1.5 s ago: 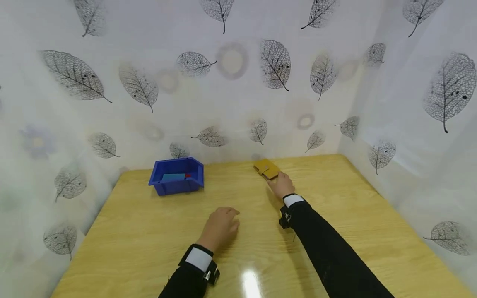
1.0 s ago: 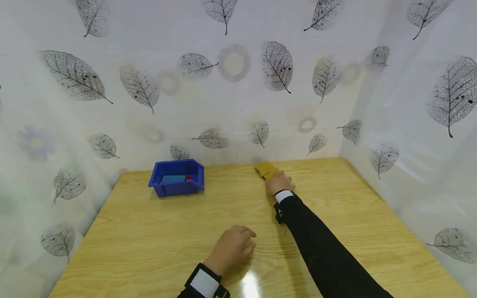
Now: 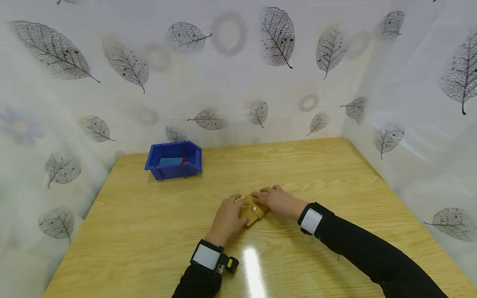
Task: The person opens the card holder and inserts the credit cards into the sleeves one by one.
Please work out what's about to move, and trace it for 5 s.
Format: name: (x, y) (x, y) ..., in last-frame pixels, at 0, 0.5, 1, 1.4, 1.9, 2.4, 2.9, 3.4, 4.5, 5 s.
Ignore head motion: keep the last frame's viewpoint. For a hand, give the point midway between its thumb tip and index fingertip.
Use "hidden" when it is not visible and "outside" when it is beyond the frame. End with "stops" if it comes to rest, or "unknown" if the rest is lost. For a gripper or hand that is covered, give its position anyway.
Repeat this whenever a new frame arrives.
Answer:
yellow card holder: (253, 210) (252, 214) (244, 201) (243, 195) (241, 191) (246, 196) (249, 197) (249, 192) (246, 198) (237, 198)
left hand: (248, 210) (254, 217) (253, 211) (251, 211) (246, 205) (249, 204) (250, 204) (257, 203) (238, 197) (214, 198)
right hand: (259, 204) (251, 206) (248, 203) (248, 198) (248, 200) (255, 198) (275, 194) (278, 198) stops

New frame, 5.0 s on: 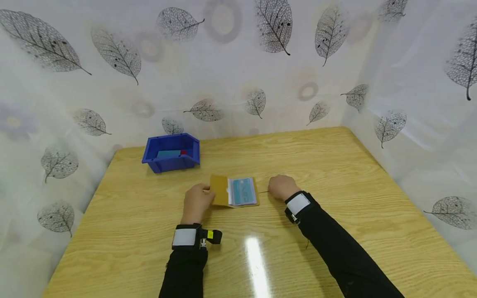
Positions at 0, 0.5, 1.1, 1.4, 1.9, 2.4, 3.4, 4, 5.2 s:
left hand: (211, 191) (209, 200) (215, 187) (242, 184) (249, 192) (249, 192) (241, 181) (221, 187) (214, 191)

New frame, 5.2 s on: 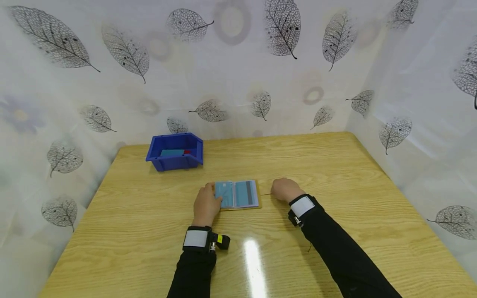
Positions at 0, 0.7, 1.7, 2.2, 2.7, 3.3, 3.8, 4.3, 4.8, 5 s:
left hand: (217, 191) (244, 184) (252, 189) (247, 184) (233, 186) (219, 190) (216, 190) (216, 191) (237, 183) (247, 185)

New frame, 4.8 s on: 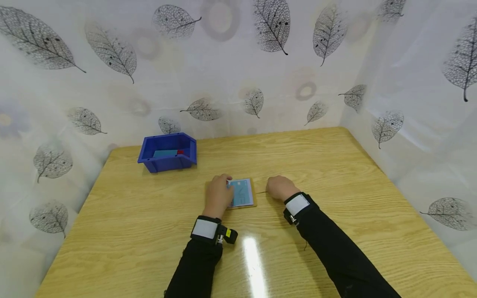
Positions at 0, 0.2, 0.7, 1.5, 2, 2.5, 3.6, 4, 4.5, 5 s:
left hand: (231, 183) (240, 184) (246, 189) (247, 189) (240, 181) (224, 184) (212, 191) (211, 191) (205, 186) (181, 162)

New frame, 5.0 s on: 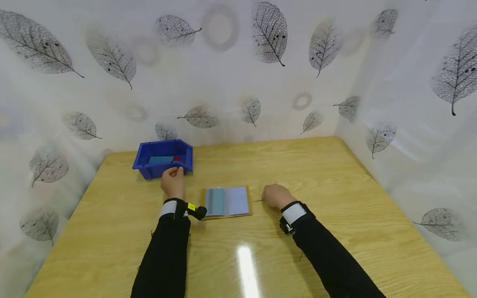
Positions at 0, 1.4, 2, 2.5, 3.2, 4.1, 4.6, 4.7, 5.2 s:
blue plastic bin: (163, 159) (167, 175) stops
teal credit card with black stripe: (161, 160) (161, 160) (161, 160) (182, 169) (177, 159) (223, 187) (227, 199) stops
left hand: (178, 168) (151, 190) (173, 167) (170, 174) (164, 165) (208, 184) (215, 195) stops

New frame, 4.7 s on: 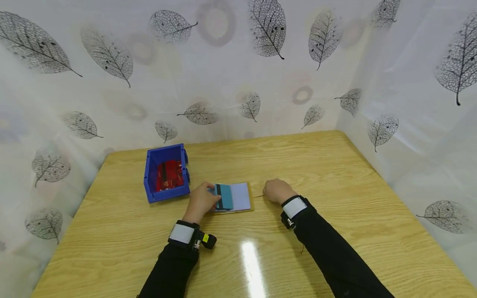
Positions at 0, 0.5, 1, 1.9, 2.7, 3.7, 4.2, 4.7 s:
yellow card holder: (230, 198) (229, 198) (230, 198) (230, 197) (229, 198) (248, 191) stops
teal credit card with black stripe: (224, 196) (226, 197) (234, 195) (241, 193) (245, 194) (245, 194) (251, 192) (251, 192)
left hand: (216, 192) (219, 194) (227, 192) (234, 191) (216, 198) (237, 200) stops
right hand: (268, 194) (268, 194) (268, 194) (268, 193) (268, 194) (278, 179) (266, 183) (265, 182)

